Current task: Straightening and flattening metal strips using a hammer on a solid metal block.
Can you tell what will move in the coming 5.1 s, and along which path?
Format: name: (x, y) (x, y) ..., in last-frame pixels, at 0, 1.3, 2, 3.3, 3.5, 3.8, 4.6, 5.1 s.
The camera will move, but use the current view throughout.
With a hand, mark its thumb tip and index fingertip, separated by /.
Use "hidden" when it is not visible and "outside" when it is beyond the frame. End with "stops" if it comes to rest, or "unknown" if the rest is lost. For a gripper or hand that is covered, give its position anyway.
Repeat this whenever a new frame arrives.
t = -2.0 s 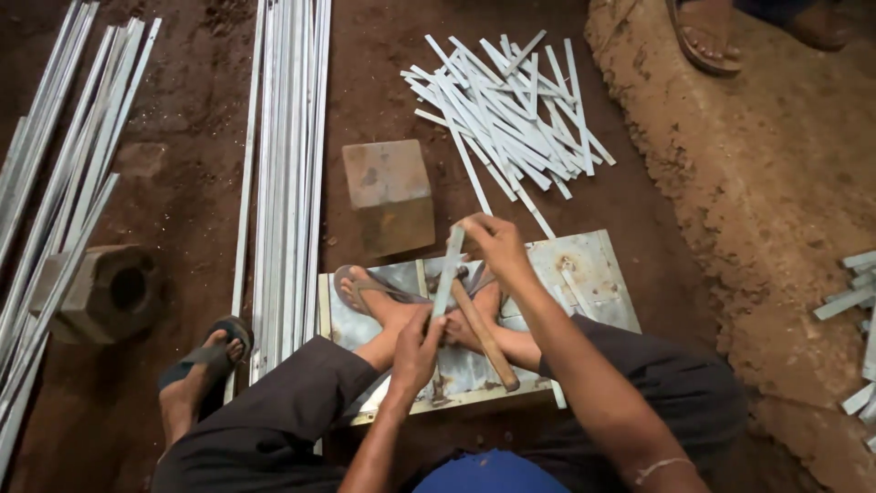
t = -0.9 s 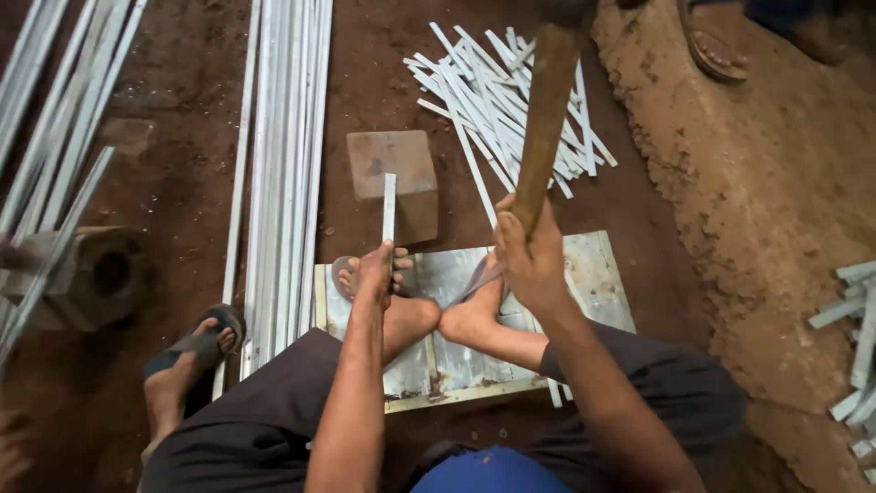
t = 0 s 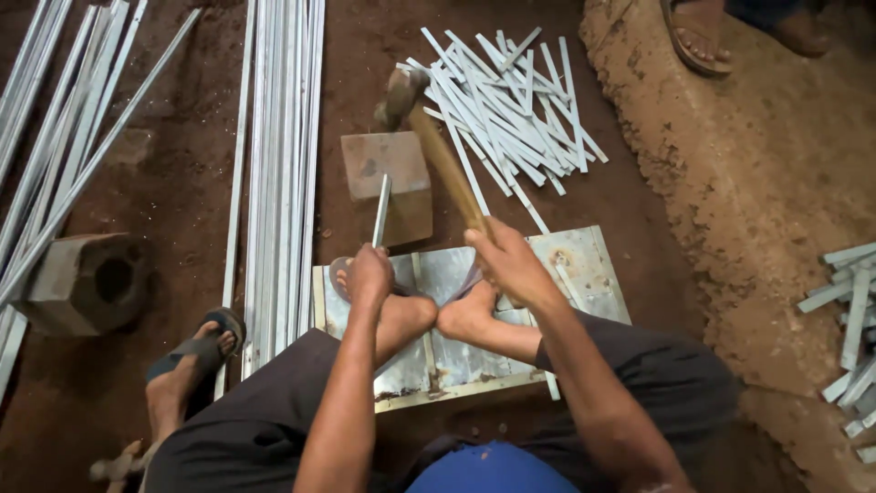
wooden-handled ball-peen hammer: (441, 157) (458, 161) (456, 207) (455, 211) (454, 184) (449, 155) (454, 140) (457, 141)
short flat metal strip: (381, 219) (395, 219) (368, 210) (392, 189) (384, 181) (392, 178) (389, 203) (389, 211)
left hand: (383, 242)/(391, 252) (397, 239)/(390, 250) (357, 229)/(348, 230) (387, 210)/(398, 216) (383, 205)/(393, 211) (393, 197)/(386, 211) (392, 219)/(388, 238) (393, 230)/(386, 244)
right hand: (465, 237)/(469, 243) (473, 238)/(480, 245) (474, 259)/(487, 255) (469, 263)/(482, 253) (480, 251)/(478, 265) (482, 220)/(470, 229) (480, 217)/(473, 241) (480, 215)/(481, 241)

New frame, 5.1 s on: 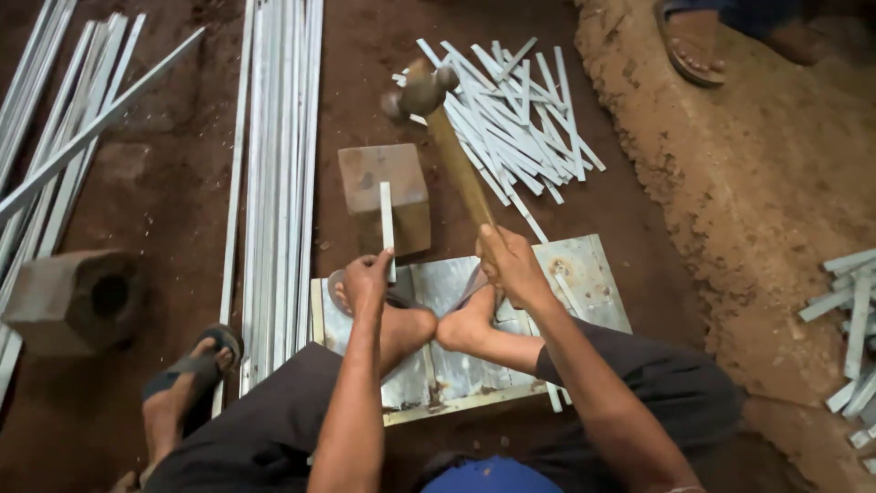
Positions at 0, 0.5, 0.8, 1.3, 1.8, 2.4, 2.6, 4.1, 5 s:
wooden-handled ball-peen hammer: (457, 164) (444, 191) (440, 193) (430, 207) (446, 165) (434, 153) (426, 200) (475, 314) (474, 327)
short flat metal strip: (387, 230) (390, 236) (389, 241) (387, 240) (382, 234) (384, 238) (386, 236) (451, 284) hidden
left hand: (391, 249)/(384, 263) (391, 255)/(382, 269) (389, 259)/(378, 271) (390, 259)/(380, 270) (386, 252)/(395, 276) (380, 250)/(394, 273) (380, 250)/(390, 275) (452, 327)/(457, 315) (348, 322)/(360, 317)
right hand: (479, 236)/(480, 262) (474, 251)/(477, 270) (475, 239)/(477, 230) (465, 244)/(475, 240) (473, 251)/(479, 258) (468, 229)/(471, 232) (458, 240)/(469, 233) (491, 327)/(500, 326) (780, 288)/(792, 285)

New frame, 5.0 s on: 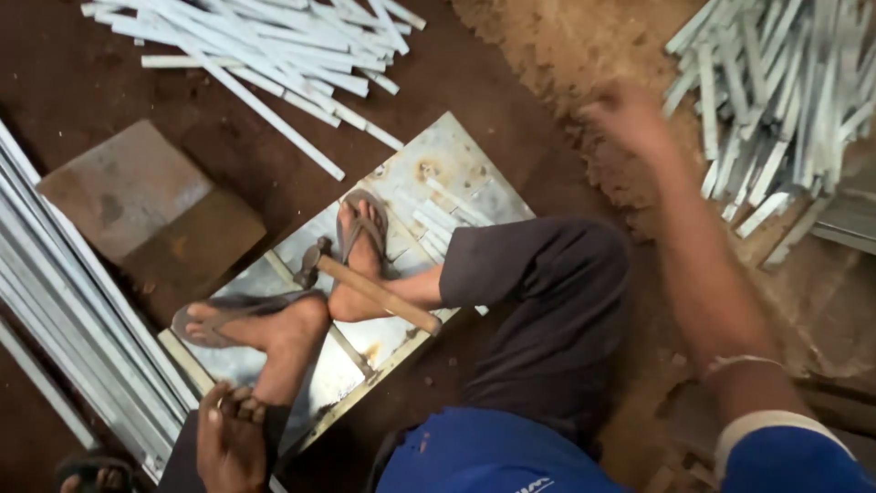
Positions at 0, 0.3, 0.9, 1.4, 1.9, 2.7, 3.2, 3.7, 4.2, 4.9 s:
wooden-handled ball-peen hammer: (367, 286) (367, 286) (367, 286) (367, 286) (367, 286) (348, 294) (329, 276) (185, 107) (121, 113) (168, 215)
longer flat metal strip: (468, 210) (459, 212) (439, 217) (381, 207) (188, 313) (154, 353) (177, 341) (184, 321) (193, 336) (202, 349)
left hand: (209, 408)/(224, 387) (200, 432)/(216, 403) (197, 432)/(217, 401) (268, 361)/(275, 353) (285, 386)/(287, 372) (213, 389)/(240, 368) (232, 379)/(247, 380) (240, 370)/(256, 370) (242, 384)/(258, 389) (254, 397)/(284, 400)
right hand: (597, 100)/(606, 89) (403, 195)/(409, 187) (386, 184)/(389, 168) (365, 151)/(370, 141) (68, 190)/(80, 175) (365, 328)/(360, 334) (358, 341)/(347, 323) (222, 273)/(213, 267) (214, 264)/(229, 278) (228, 268)/(242, 259)

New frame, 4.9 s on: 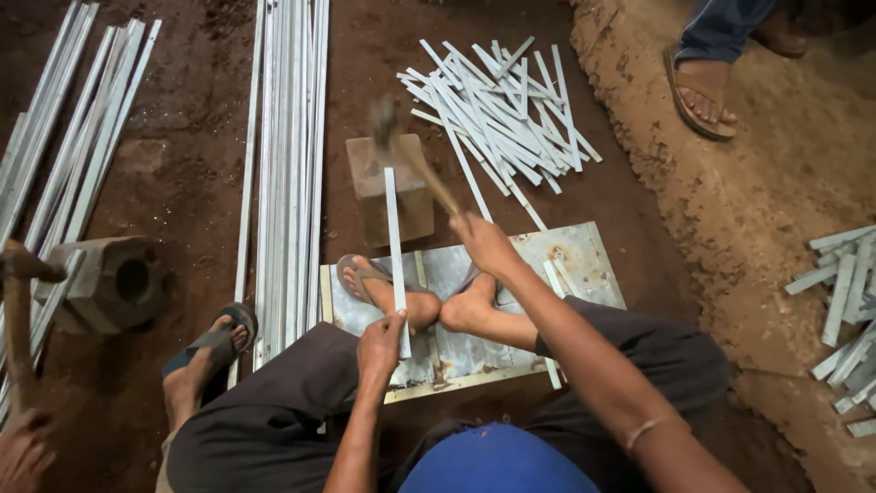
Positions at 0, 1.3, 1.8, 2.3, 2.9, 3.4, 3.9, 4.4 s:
wooden-handled ball-peen hammer: (428, 178) (439, 177) (447, 187) (497, 103) (484, 120) (504, 111) (449, 213) (460, 212)
longer flat metal strip: (397, 260) (389, 259) (381, 256) (403, 253) (401, 258) (393, 267) (378, 264) (341, 185)
left hand: (402, 313)/(409, 335) (395, 331)/(401, 334) (382, 334)/(381, 327) (407, 312)/(405, 321) (409, 315)/(406, 335) (398, 320)/(395, 337) (370, 335)/(368, 347) (276, 203)/(262, 201)
right hand: (459, 215)/(463, 219) (471, 227)/(474, 242) (472, 232)/(477, 253) (495, 195)/(490, 206) (494, 199)/(489, 211) (501, 197)/(498, 217) (466, 261)/(478, 263) (481, 252)/(483, 247)

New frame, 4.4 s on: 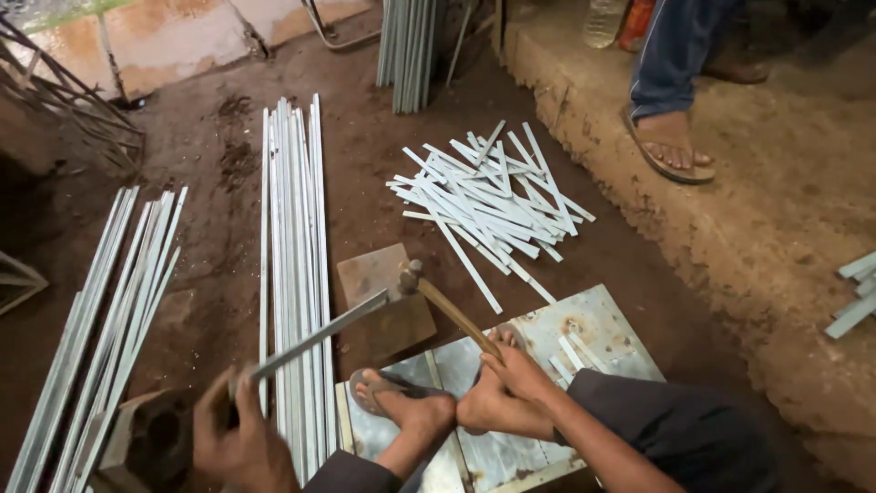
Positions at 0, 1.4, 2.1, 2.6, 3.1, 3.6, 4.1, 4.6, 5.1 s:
wooden-handled ball-peen hammer: (456, 316) (422, 321) (408, 316) (561, 217) (425, 294) (398, 314) (410, 284) (419, 301) (420, 332)
longer flat metal strip: (312, 341) (381, 367) (396, 370) (394, 372) (389, 373) (392, 375) (400, 365) (392, 352) (388, 358)
left hand: (249, 379)/(237, 377) (389, 414)/(401, 428) (408, 419)/(407, 429) (406, 423)/(411, 446) (402, 423)/(403, 442) (403, 421)/(408, 436) (412, 410)/(416, 419) (403, 399)/(402, 415) (397, 406)/(403, 423)
right hand: (482, 357)/(485, 348) (462, 390)/(470, 397) (449, 332)/(452, 344) (550, 274)/(500, 283) (461, 352)/(471, 378) (437, 334)/(446, 346) (456, 343)/(463, 361) (465, 344)/(471, 361) (469, 364)/(480, 379)

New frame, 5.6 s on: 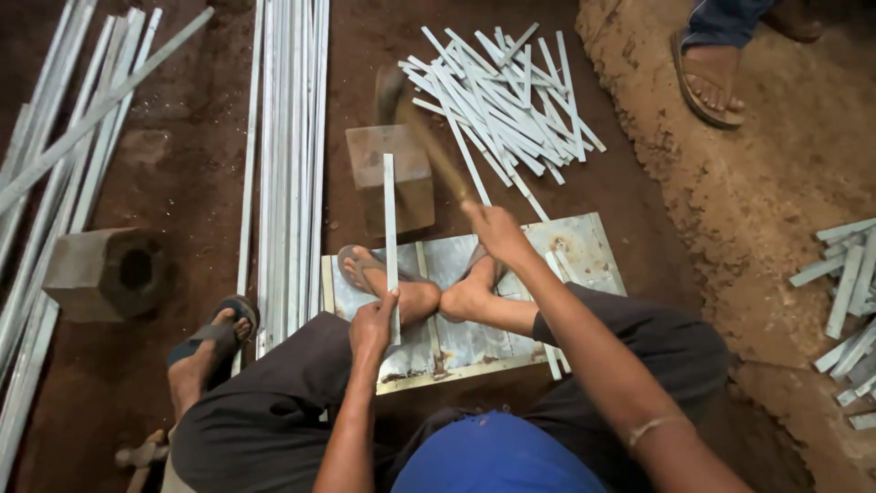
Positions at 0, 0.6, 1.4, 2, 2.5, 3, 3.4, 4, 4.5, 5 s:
wooden-handled ball-peen hammer: (433, 151) (437, 177) (438, 165) (445, 196) (446, 197) (451, 202) (461, 173) (457, 143) (460, 165) (452, 172)
longer flat metal strip: (391, 248) (390, 262) (380, 254) (388, 242) (393, 206) (399, 186) (397, 191) (398, 193) (400, 207) (394, 213)
left hand: (395, 292)/(390, 315) (389, 304)/(390, 329) (384, 319)/(394, 339) (387, 308)/(400, 318) (397, 250)/(411, 258) (395, 215)/(412, 225) (397, 248)/(406, 258) (408, 245)/(377, 250) (407, 255)/(391, 263) (399, 265)/(404, 284)
right hand: (475, 197)/(476, 223) (468, 222)/(476, 243) (479, 228)/(472, 249) (473, 240)/(477, 255) (472, 248)/(480, 239) (476, 255)/(480, 272) (495, 233)/(489, 253) (485, 217)/(482, 242) (487, 228)/(490, 255) (475, 229)/(477, 253)

